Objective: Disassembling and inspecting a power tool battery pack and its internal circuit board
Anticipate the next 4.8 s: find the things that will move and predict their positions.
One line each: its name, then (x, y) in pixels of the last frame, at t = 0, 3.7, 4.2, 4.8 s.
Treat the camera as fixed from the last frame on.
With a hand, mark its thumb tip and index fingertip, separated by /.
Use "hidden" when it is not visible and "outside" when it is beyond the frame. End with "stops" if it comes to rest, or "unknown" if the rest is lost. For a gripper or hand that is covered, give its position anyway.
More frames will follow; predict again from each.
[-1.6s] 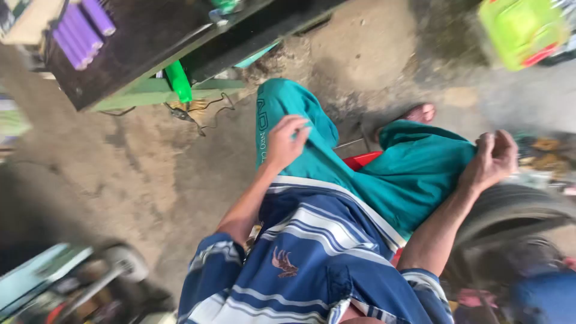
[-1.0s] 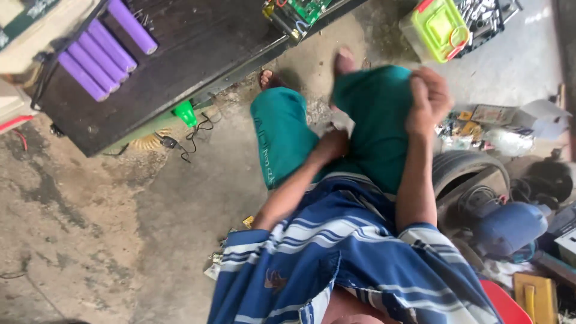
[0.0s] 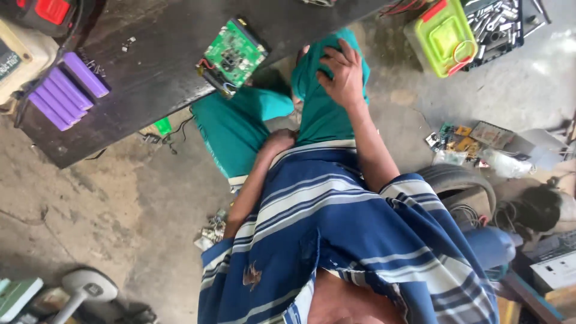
battery pack base with green circuit board: (232, 57) (274, 47) (271, 49) (268, 51)
left hand: (295, 140)/(294, 141) (272, 73)/(262, 13) unknown
right hand: (318, 73)/(320, 61) (270, 96)/(306, 46) (259, 99)/(297, 48) (253, 93)/(302, 41)

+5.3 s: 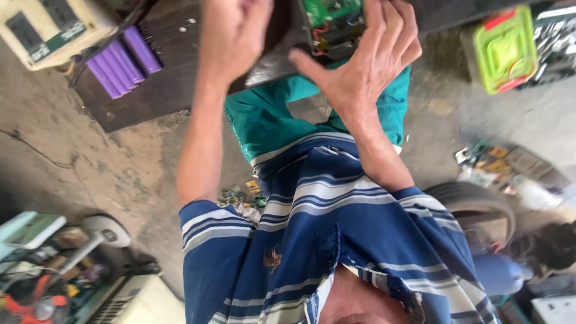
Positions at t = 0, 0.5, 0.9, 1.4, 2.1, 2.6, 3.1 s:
battery pack base with green circuit board: (335, 22) (333, 22) (329, 40) (332, 36) (318, 44) (301, 43) (301, 43)
left hand: outside/(262, 14) (244, 77)/(228, 50) (296, 88)/(277, 1) (310, 74)/outside (303, 79)/(281, 5) (180, 87)/(171, 82) (134, 45)/(121, 44)
right hand: (299, 47)/outside (336, 53)/outside (346, 73)/outside (370, 62)/outside outside (380, 12)/(393, 4) (390, 11)/(399, 0)

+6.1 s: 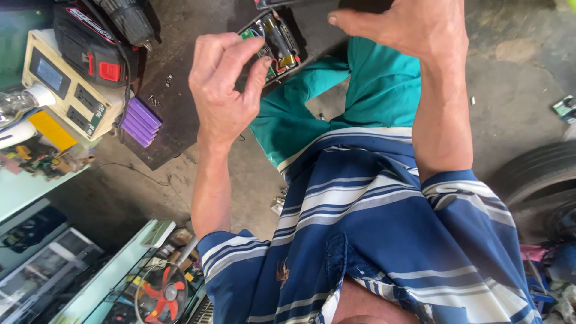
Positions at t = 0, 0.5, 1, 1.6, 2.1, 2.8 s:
black plastic battery cover: (281, 2) (281, 2) (281, 2) (281, 2) outside outside
left hand: (267, 59)/(262, 42) (269, 63)/(266, 53) (268, 61)/(264, 51) (268, 62)/(257, 43) outside outside

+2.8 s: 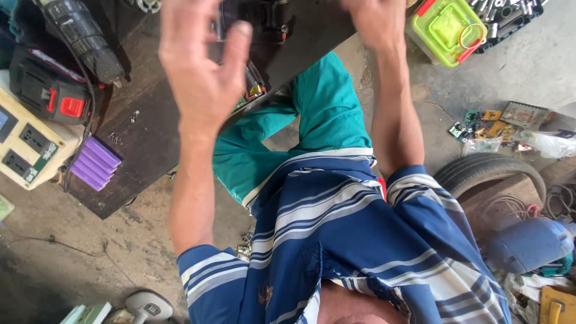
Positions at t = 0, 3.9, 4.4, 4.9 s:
left hand: (249, 24)/outside (252, 66)/(253, 55) (242, 79)/(253, 65) (240, 84)/(252, 76)

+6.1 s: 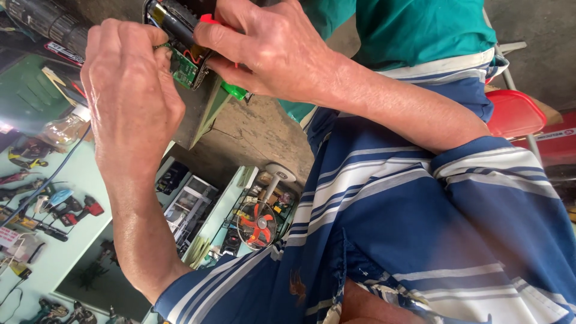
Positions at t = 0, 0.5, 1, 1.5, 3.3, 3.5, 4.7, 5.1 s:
battery pack base with green circuit board: (180, 43) (182, 44) (182, 42) (185, 46) (143, 60) (143, 60) hidden hidden
black plastic battery cover: hidden hidden hidden hidden hidden (84, 104) (253, 139) (250, 134)
red plastic latch button: (209, 20) (211, 25) (214, 26) (219, 18) outside (293, 55) (266, 106) (263, 113)
left hand: (161, 56)/(162, 40) (171, 61)/(171, 47) (170, 59)/(173, 43) (168, 60)/(157, 27) outside (126, 149)/(63, 119) (258, 147)/(232, 116) (251, 142)/(235, 112)
right hand: (214, 52)/(200, 31) (216, 55)/(208, 36) (216, 56)/(208, 38) (221, 47)/(214, 31) outside (285, 75)/(284, 51) (278, 110)/(254, 93) (273, 110)/(256, 97)

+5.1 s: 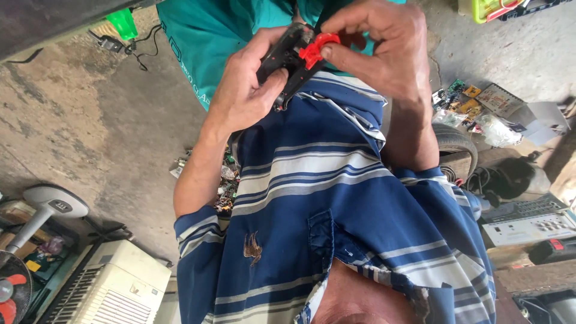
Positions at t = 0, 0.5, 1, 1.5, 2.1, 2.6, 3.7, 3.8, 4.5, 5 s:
battery pack base with green circuit board: hidden hidden hidden hidden hidden outside (322, 57) (321, 57) (307, 67) (304, 66)
black plastic battery cover: (290, 65) (289, 67) (290, 70) (290, 66) (250, 64) (174, 73) (245, 62) (258, 67) (277, 68) (280, 65)
red plastic latch button: (318, 50) (307, 54) (305, 44) (290, 34) (239, 30) (149, 41) (238, 26) (252, 30) (282, 27) (286, 27)
left hand: (278, 76)/(294, 34) (281, 75)/(297, 30) (299, 59)/(294, 32) (274, 51)/(279, 17) (211, 55)/(223, 1) (129, 77)/(141, 16) (219, 64)/(225, 4) (239, 68)/(238, 10) (274, 75)/(265, 22) (282, 77)/(269, 23)
right hand: (326, 52)/(331, 30) (313, 52)/(320, 28) (304, 62)/(314, 18) (325, 71)/(333, 7) unknown

